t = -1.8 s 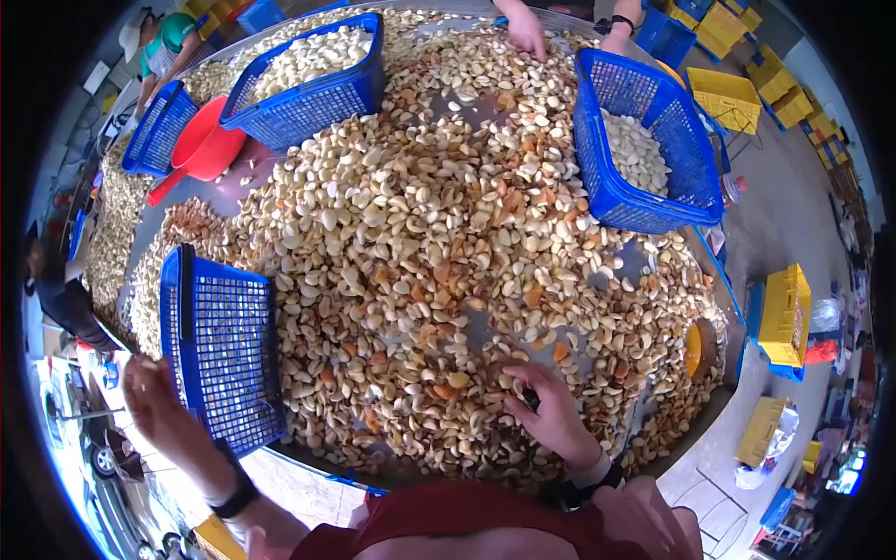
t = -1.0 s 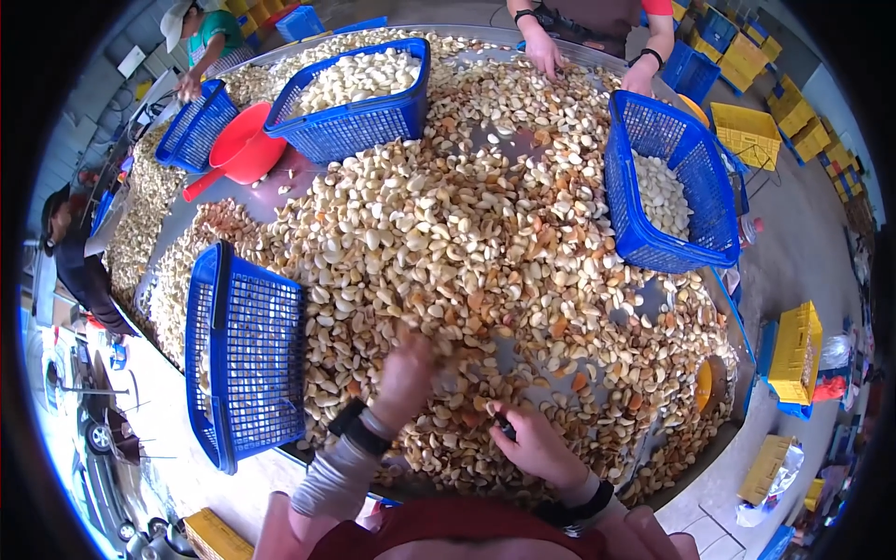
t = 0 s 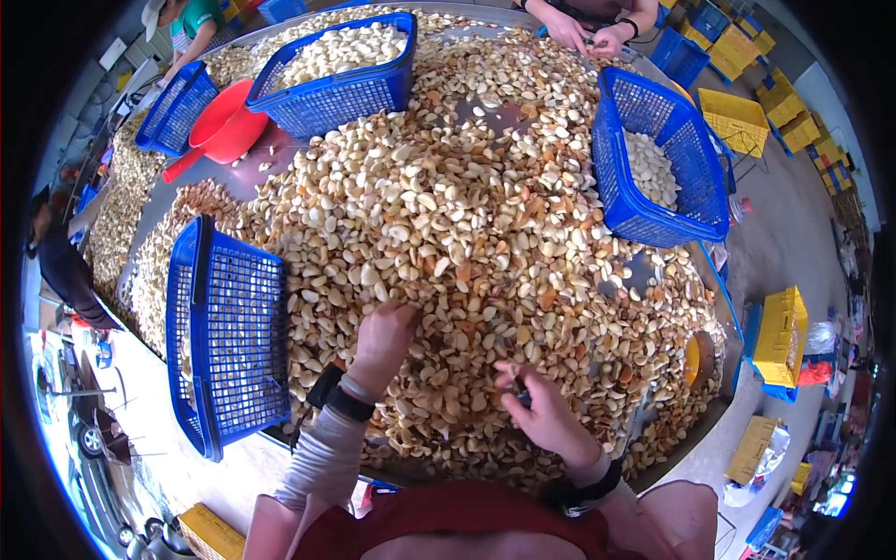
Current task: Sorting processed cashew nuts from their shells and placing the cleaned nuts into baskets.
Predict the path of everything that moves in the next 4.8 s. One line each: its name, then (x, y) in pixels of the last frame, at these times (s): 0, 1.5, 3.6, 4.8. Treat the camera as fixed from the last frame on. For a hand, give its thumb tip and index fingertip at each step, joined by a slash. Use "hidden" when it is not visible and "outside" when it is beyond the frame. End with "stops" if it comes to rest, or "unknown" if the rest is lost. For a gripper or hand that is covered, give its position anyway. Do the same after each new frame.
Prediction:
small black knife: (522, 393) (501, 405) (521, 439) (489, 340)
left hand: (408, 326)/(412, 318) (439, 373)/(430, 367) (395, 387)/(396, 373) (437, 344)/(447, 337)
right hand: (505, 396)/(504, 367) (483, 407)/(480, 381) (489, 391)/(484, 357) (488, 356)/(502, 338)

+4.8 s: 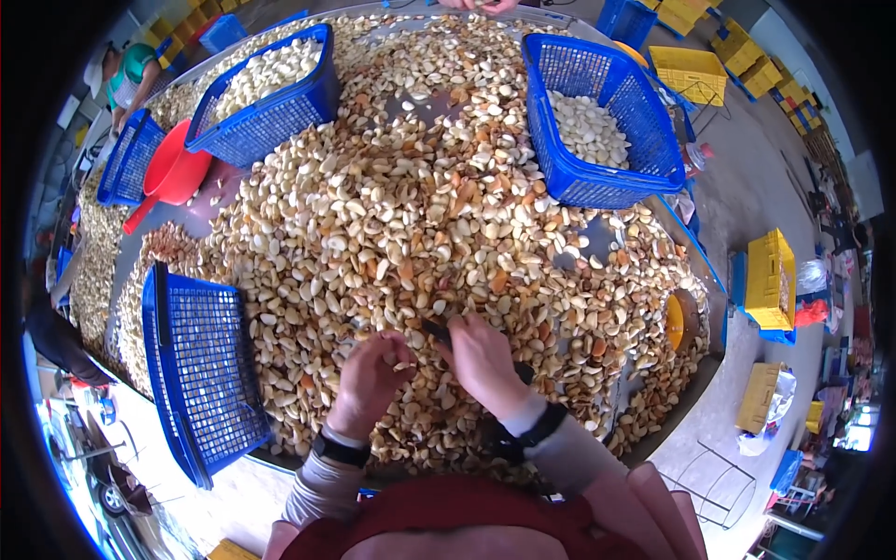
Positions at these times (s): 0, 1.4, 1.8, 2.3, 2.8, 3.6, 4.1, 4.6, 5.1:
small black knife: (445, 335) (458, 368) (482, 400) (514, 375) (503, 369) (491, 338) (590, 374) (536, 332) (544, 366)
cashew nut: (402, 364) (441, 363) hidden hidden hidden hidden hidden hidden hidden
left hand: (388, 348)/(397, 339) (424, 364)/(434, 363) (437, 312)/(432, 303) (443, 343)/(442, 335) (446, 348)/(453, 336) (430, 345)/(438, 338) (313, 391)/(323, 376) (344, 365)/(342, 341) (510, 367)/(520, 359)
right hand: (447, 350)/(458, 330) (454, 381)/(446, 335) (470, 374)/(461, 340) (495, 356)/(492, 326) (486, 368)/(478, 341) (511, 341)/(507, 328) (571, 386)/(574, 354) (546, 338)/(544, 335) (522, 375)/(528, 341)

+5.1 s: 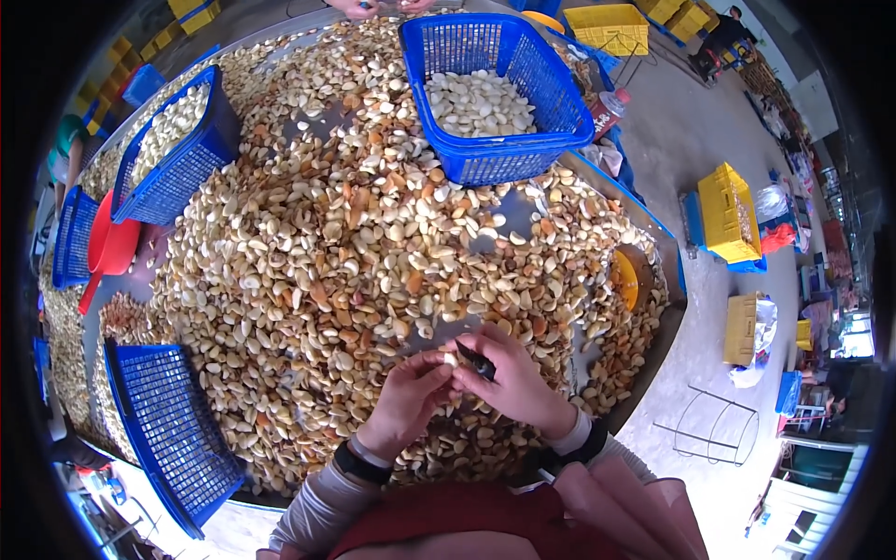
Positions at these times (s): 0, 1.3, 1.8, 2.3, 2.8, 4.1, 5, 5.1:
small black knife: (477, 361) (503, 392) (482, 389) (452, 388) (462, 399) (444, 409) (412, 395) (399, 396)
cashew nut: hidden hidden (452, 382) (429, 378) (432, 382) hidden hidden hidden
left hand: (445, 367)/(455, 357) (434, 390)/(443, 383) (452, 395)/(455, 378) (424, 390)/(409, 332) (427, 386)/(424, 375) (127, 436)/(114, 421) (370, 423)/(374, 415) (370, 425)/(375, 416)
right hand: (456, 375)/(454, 338) (493, 374)/(475, 345) (473, 398)/(466, 354) (450, 403)/(441, 354) (447, 406)/(435, 361) (386, 444)/(363, 445) (412, 391)/(403, 381) (418, 392)/(409, 385)

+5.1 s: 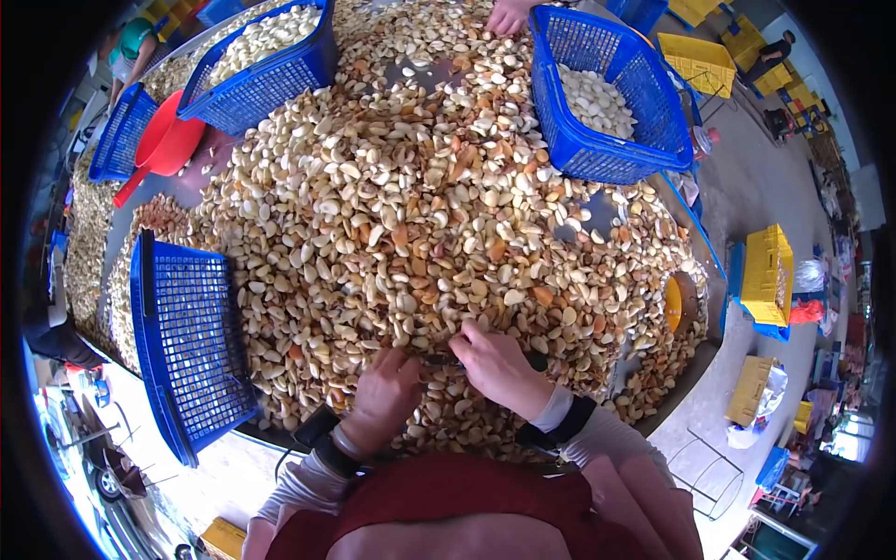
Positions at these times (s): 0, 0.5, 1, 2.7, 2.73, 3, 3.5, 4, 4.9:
small black knife: (448, 360) (498, 376) (451, 379) (490, 386) (492, 385) (478, 388) (493, 349) (408, 324) (427, 346)
cashew nut: hidden (442, 409) (431, 372) (464, 381) (466, 378) (456, 386) hidden hidden hidden
left hand: (410, 383)/(418, 375) (436, 412)/(443, 404) (437, 378)/(431, 361) (453, 385)/(468, 376) (453, 383)/(468, 375) (447, 381)/(461, 373) (351, 305)/(360, 294) (259, 293)/(247, 270) (389, 326)/(403, 315)
right hand: (468, 360)/(462, 351) (473, 391)/(463, 359) (457, 394)/(444, 354) (475, 392)/(465, 346) (476, 394)/(465, 349) (472, 395)/(461, 352) (475, 353)/(465, 320) (405, 333)/(392, 294) (423, 359)/(413, 304)

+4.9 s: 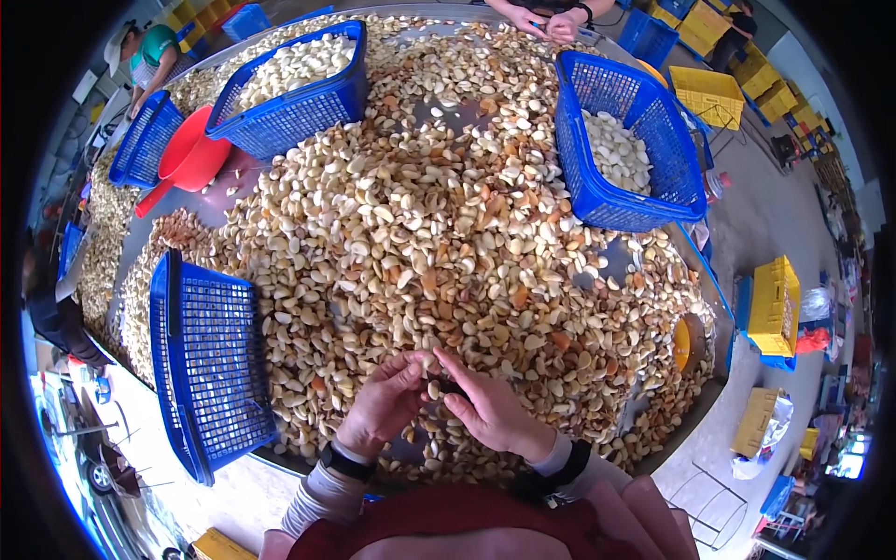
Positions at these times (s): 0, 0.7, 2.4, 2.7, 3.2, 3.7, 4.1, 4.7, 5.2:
small black knife: (451, 386) (470, 388) (463, 387) (453, 390) (461, 391) (461, 398) (467, 395) (453, 389) (432, 390)
cashew nut: hidden hidden (332, 355) (373, 365) (383, 364) hidden hidden hidden hidden
left hand: (414, 365)/(427, 355) (353, 287)/(345, 287) (327, 355)/(328, 344) (331, 348)/(354, 338) (357, 351)/(368, 349) (375, 369)/(377, 354) (162, 370)/(144, 350) (301, 341)/(309, 328) (320, 351)/(318, 344)
right hand: (447, 398)/(439, 347) (448, 391)/(439, 351) (448, 397)/(439, 373) (442, 400)/(433, 376) (448, 398)/(441, 374) (449, 406)/(442, 380) (455, 403)/(450, 381) (440, 397)/(433, 374) (421, 397)/(412, 372)

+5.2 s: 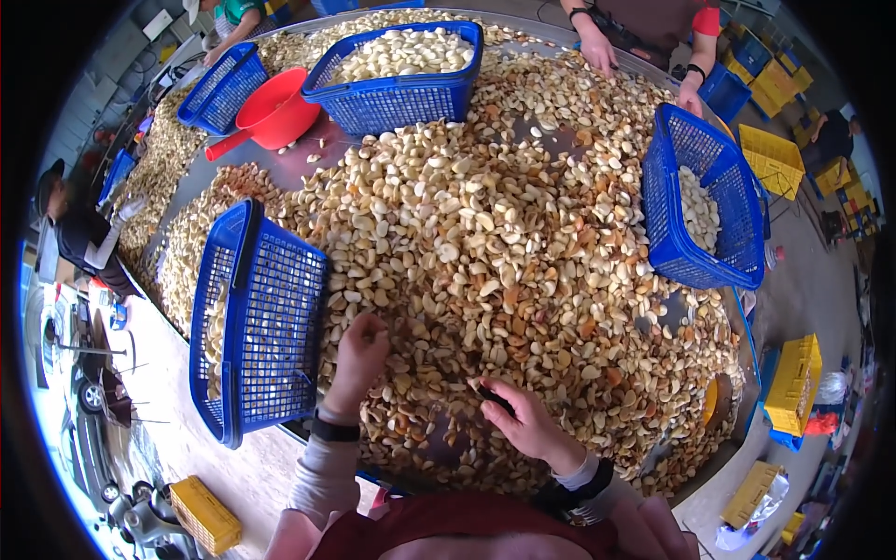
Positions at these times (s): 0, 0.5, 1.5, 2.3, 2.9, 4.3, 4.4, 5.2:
small black knife: (496, 399) (482, 397) (514, 399) (504, 399) (491, 403) (508, 399) (499, 391) (501, 387)
cashew nut: hidden hidden hidden (426, 350) (458, 386) hidden hidden hidden
cashew nut: hidden hidden hidden hidden hidden (447, 340) (456, 352) (472, 376)
left hand: (384, 336)/(383, 329) (450, 381)/(452, 373) (262, 337)/(266, 321) (424, 359)/(437, 342) (445, 367)/(464, 366) (434, 333)/(459, 349) (441, 347)/(466, 363) (475, 363)/(487, 351)
right hand: (484, 403)/(479, 377) (470, 405)/(464, 364) (502, 405)/(496, 367) (493, 408)/(486, 374) (478, 414)/(468, 373) (492, 406)/(488, 360) (489, 402)/(487, 351) (489, 397)/(493, 345)

